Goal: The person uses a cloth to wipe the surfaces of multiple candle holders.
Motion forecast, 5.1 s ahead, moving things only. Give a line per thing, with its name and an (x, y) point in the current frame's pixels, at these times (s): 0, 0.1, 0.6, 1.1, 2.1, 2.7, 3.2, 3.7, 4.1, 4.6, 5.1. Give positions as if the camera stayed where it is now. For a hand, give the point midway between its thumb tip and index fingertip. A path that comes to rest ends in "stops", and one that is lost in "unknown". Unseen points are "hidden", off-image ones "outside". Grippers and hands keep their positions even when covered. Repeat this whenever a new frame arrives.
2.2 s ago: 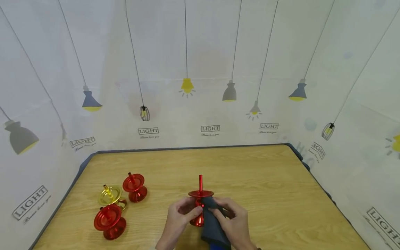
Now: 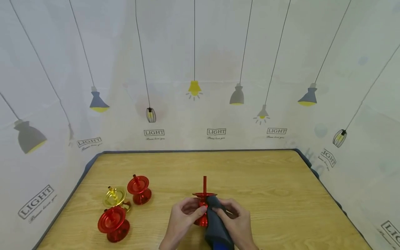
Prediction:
red metallic candle holder: (204, 202) (204, 200) (200, 193) (202, 189) (204, 186) (207, 188) (206, 188) (208, 189) (207, 192) (213, 184) (218, 172)
dark gray and blue cloth: (217, 224) (218, 222) (214, 217) (216, 213) (216, 208) (219, 209) (218, 210) (219, 211) (219, 215) (233, 211) (248, 215)
left hand: (205, 197) (204, 196) (204, 192) (204, 188) (206, 184) (205, 183) (206, 184) (206, 186) (209, 189) (214, 181) (217, 170)
right hand: (214, 200) (214, 198) (211, 194) (212, 189) (213, 184) (215, 185) (214, 186) (216, 187) (215, 190) (235, 185) (251, 188)

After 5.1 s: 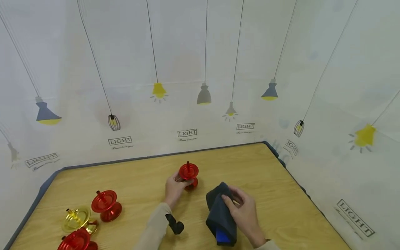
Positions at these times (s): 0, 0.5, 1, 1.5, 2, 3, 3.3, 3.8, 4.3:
red metallic candle holder: (106, 206) (106, 206) (106, 206) (106, 206) (118, 198) (184, 203) (184, 206) (185, 226) (190, 224)
dark gray and blue cloth: (221, 215) (220, 217) (205, 218) (200, 221) (200, 222) (207, 210) (206, 214) (206, 221) (209, 221)
left hand: (191, 172) (193, 170) (153, 188) (117, 202) (123, 194) (189, 198) (190, 203) (190, 214) (193, 212)
right hand: (222, 187) (220, 191) (204, 192) (198, 195) (198, 195) (208, 183) (205, 188) (201, 194) (205, 194)

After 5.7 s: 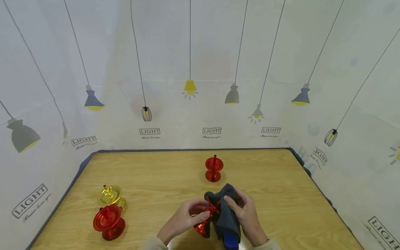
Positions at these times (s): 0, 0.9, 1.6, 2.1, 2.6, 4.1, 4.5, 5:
red metallic candle holder: (208, 215) (206, 217) (205, 209) (208, 217) (206, 211) (208, 210) (207, 214) (207, 206)

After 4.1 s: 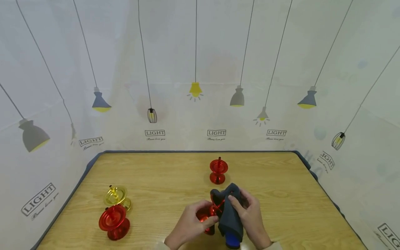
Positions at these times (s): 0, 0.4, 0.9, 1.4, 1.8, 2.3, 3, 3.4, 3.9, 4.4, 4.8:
red metallic candle holder: (212, 212) (212, 216) (212, 208) (212, 217) (213, 208) (212, 212) (214, 212) (212, 214) (210, 214) (210, 204) (213, 206)
left hand: (218, 207) (215, 206) (216, 206) (217, 209) (218, 206) (217, 207) (219, 209) (218, 209) (214, 205) (211, 200) (215, 200)
right hand: (228, 188) (226, 189) (229, 187) (228, 190) (230, 188) (228, 189) (231, 189) (229, 189) (232, 189) (223, 195) (225, 194)

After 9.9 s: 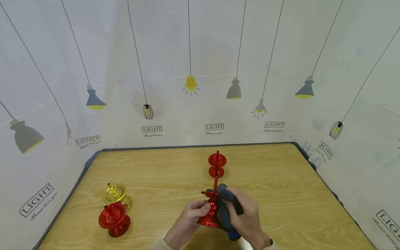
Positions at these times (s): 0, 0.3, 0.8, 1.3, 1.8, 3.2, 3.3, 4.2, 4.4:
red metallic candle holder: (212, 203) (212, 204) (213, 204) (212, 206) (202, 193) (208, 197) stops
dark gray and blue cloth: (228, 210) (228, 213) (228, 208) (229, 213) (227, 212) (221, 222) stops
left hand: (216, 200) (215, 201) (218, 201) (215, 204) (207, 188) (209, 194) stops
right hand: (223, 190) (224, 189) (224, 191) (225, 192) (227, 189) (217, 197) stops

